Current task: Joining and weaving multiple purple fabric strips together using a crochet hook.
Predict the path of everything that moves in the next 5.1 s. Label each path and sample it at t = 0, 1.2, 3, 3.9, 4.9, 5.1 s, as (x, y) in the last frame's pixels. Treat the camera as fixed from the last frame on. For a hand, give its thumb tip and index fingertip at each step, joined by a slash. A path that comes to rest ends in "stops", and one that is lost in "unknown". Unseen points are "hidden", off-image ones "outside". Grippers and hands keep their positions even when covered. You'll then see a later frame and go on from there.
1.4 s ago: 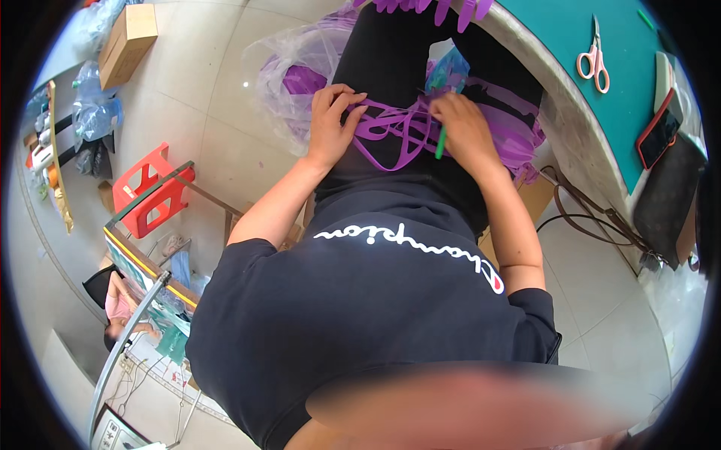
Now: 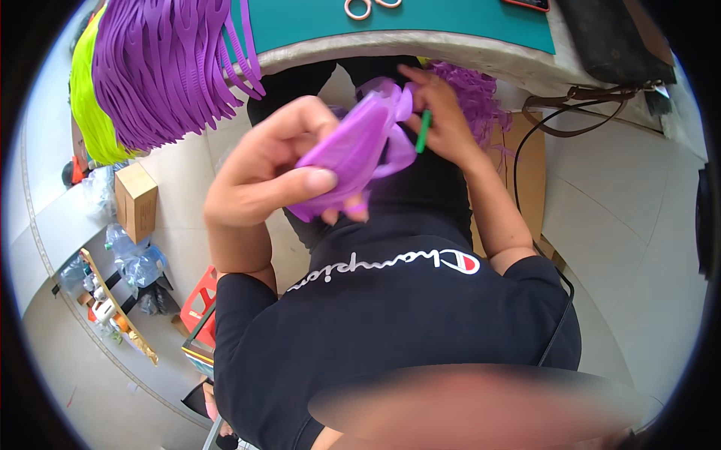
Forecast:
green-handled hook tool: (424, 130) (476, 111) hidden hidden (503, 91) (429, 121)
tangled bunch of purple strips: (355, 152) (378, 159) (376, 143) (379, 145) (366, 132) (350, 121)
left hand: (322, 169)/(337, 145) (330, 150)/(368, 128) (370, 152)/(379, 147) (372, 156)/(381, 148) (362, 143)/(365, 120) (360, 133)/(359, 111)
right hand: (406, 114)/(427, 108) (452, 66)/(472, 85) outside outside (465, 46)/(439, 46) (390, 118)/(396, 110)

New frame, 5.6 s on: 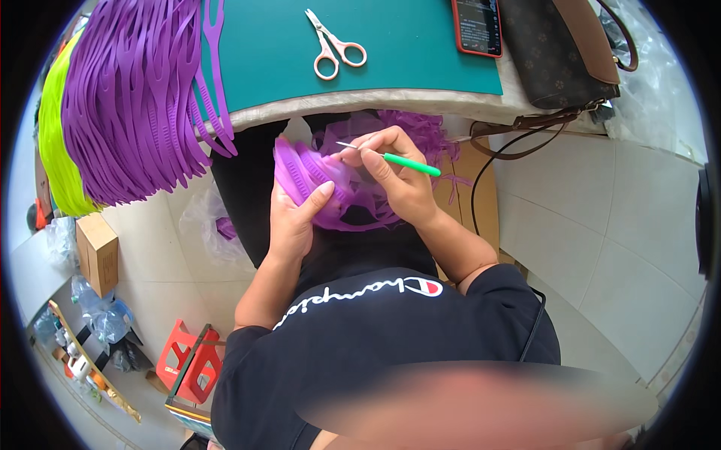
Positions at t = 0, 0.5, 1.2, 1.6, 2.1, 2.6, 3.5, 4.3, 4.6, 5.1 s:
green-handled hook tool: (401, 162) (379, 177) (379, 196) (375, 200) (379, 180) (398, 157) (489, 131) (385, 215) (376, 207) (380, 187)
tangled bunch of purple strips: (318, 182) (313, 183) (329, 183) (330, 185) (313, 187) (315, 171) (355, 188) (319, 184) (318, 181) (310, 185)
left hand: (330, 184)/(303, 144) (324, 184)/(302, 152) (288, 190)/(307, 185) (288, 187)/(316, 186) (317, 193)/(328, 183) (331, 173)/(329, 155) (346, 240)/(352, 221) (322, 168)/(324, 165) (322, 166)/(324, 165) (326, 190)/(319, 175)
right hand: (367, 152)/(363, 149) (338, 174)/(344, 163) (350, 169)/(356, 163) (345, 173)/(354, 169) (349, 172)/(342, 157) (364, 160)/(357, 155) (451, 97)/(453, 90) (349, 193)/(345, 184) (353, 186)/(347, 179) (338, 182)/(361, 178)

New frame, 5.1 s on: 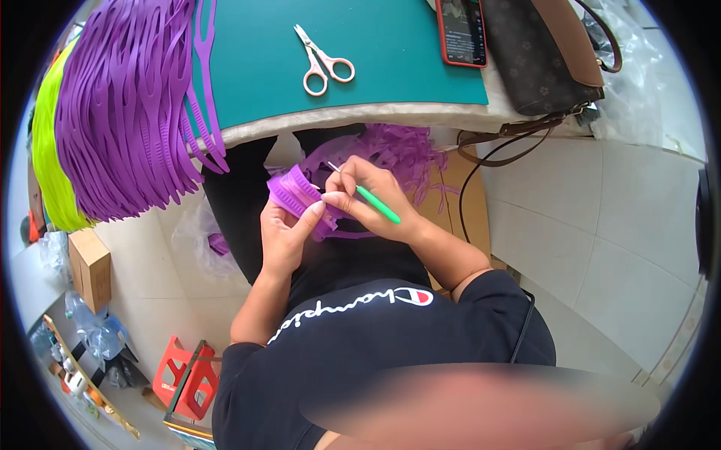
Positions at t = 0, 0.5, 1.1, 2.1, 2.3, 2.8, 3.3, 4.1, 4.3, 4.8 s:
green-handled hook tool: (371, 199) (383, 200) (372, 205) (369, 232) (368, 237) (394, 184) (394, 208) (372, 161) (409, 215) (380, 239)
tangled bunch of purple strips: (302, 199) (303, 196) (307, 197) (308, 191) (309, 189) (321, 187) (304, 191) (333, 203) (317, 203) (314, 198)
purple slotted strap: hidden hidden hidden hidden hidden (340, 178) (346, 187) (328, 184) stops
left hand: (318, 204)/(310, 188) (314, 205)/(305, 180) (318, 217)/(310, 168) (294, 189)/(299, 181) (291, 186)/(300, 179) (312, 203)/(324, 178) (275, 164)/(289, 157) (346, 212)/(350, 194) (328, 192)/(328, 183) (322, 186)/(320, 186)
right hand: (330, 195)/(351, 191) (338, 212)/(366, 198) (326, 203)/(360, 193) (327, 236)/(357, 221) (329, 238)/(355, 226) (350, 187)/(373, 178) (347, 198)/(377, 201) (331, 145)/(355, 133) (371, 209)/(370, 178) (339, 227)/(357, 217)

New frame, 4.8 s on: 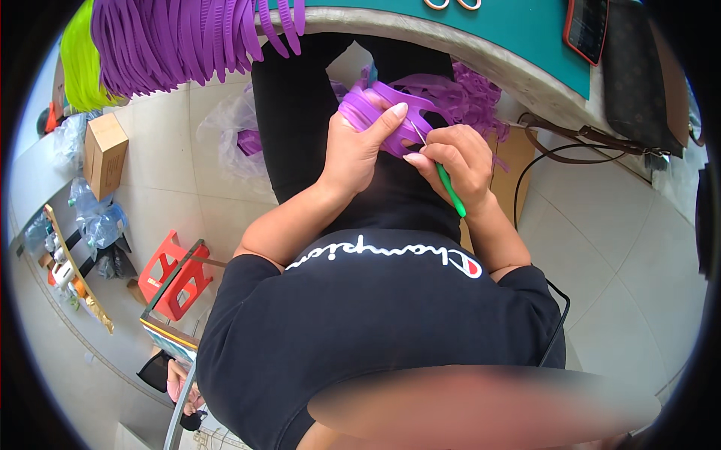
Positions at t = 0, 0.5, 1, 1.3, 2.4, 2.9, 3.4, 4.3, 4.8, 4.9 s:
green-handled hook tool: (447, 184) (466, 129) (512, 155) (583, 184) (658, 251) (518, 105) (480, 136) hidden (536, 52) (526, 75)
tangled bunch of purple strips: (389, 116) (391, 114) (408, 113) (411, 108) (459, 117) (407, 107) stops
purple slotted strap: (408, 110) (410, 108) (447, 130) (502, 113) (625, 184) (421, 82) (408, 100) outside outside outside
left hand: (402, 106)/(398, 105) (402, 106)/(402, 100) (390, 112)/(393, 98) (368, 100)/(370, 90) (418, 145)/(420, 81) (443, 128)/(445, 114) (409, 111)/(430, 85) (324, 134)/(346, 91) (223, 30)/(205, 13) (209, 62)/(189, 46)
right hand: (407, 157)/(431, 152) (432, 109)/(446, 118) (460, 149)/(491, 146) (562, 167)/(570, 172) (675, 200)/(672, 212) (461, 73)/(506, 89) (432, 116)/(460, 122) unknown

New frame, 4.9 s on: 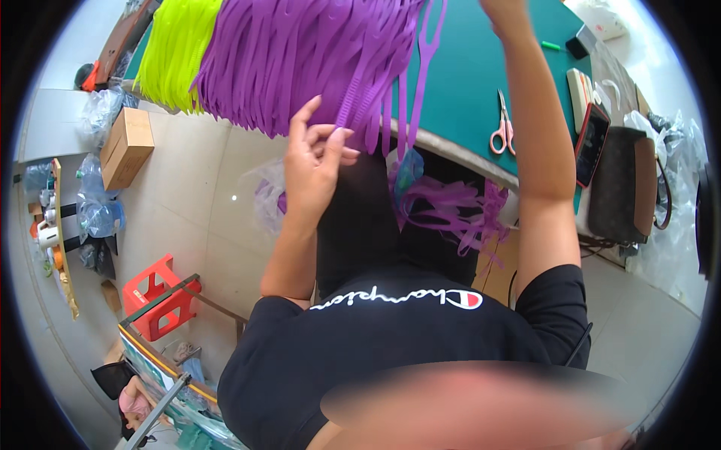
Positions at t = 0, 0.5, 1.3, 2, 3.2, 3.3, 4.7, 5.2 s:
green-handled hook tool: (549, 211) (506, 255) (476, 241) (464, 291) (508, 304) (504, 310) (453, 229) (430, 238)
tangled bunch of purple strips: (445, 208) (455, 214) (438, 229) (456, 230) (437, 232) stops
purple slotted strap: hidden hidden hidden (419, 242) (503, 254) (500, 256) (386, 221) (376, 214)
left hand: (346, 129)/(324, 100) (435, 201)/(438, 180) (444, 224)/(449, 226) (382, 238)/(393, 239) (480, 243)/(484, 259) (478, 237)/(482, 250) (289, 186)/(336, 164) (254, 191)/(299, 156)
right hand: outside (508, 224)/(513, 243) (464, 223)/(471, 220) (437, 271)/(456, 267) (501, 264)/(517, 280) (497, 270)/(513, 285) (425, 225)/(438, 217) (403, 218)/(423, 217)

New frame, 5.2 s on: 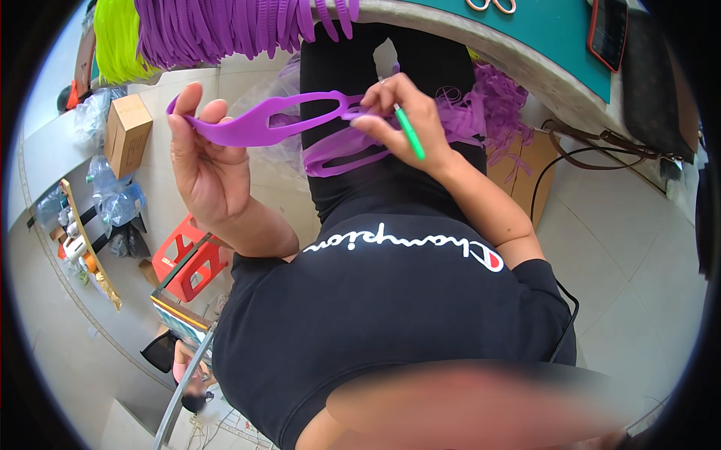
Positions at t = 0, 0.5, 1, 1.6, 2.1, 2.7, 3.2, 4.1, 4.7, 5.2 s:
green-handled hook tool: (407, 129) (475, 127) (381, 112) hidden hidden (414, 144) (525, 134) (504, 136) (504, 120) (543, 137)
tangled bunch of purple strips: (377, 144) (392, 133) (386, 133) (386, 133) (386, 133) (375, 139) (454, 109) (426, 85) (417, 73) (448, 87)
purple slotted strap: (310, 110) (262, 103) (226, 138) outside hidden hidden hidden hidden hidden hidden
left hand: (158, 133)/(182, 81) (108, 174)/(109, 132) (70, 194)/(73, 123) (219, 42)/(229, 24) (255, 87)/(242, 74) (331, 151)/(320, 146) (426, 97)/(451, 94) (428, 89)/(422, 61) (432, 90)/(418, 58) (416, 113)/(406, 63)
right hand: (365, 112)/(391, 106) (454, 94)/(471, 100) (328, 136)/(352, 102) unknown

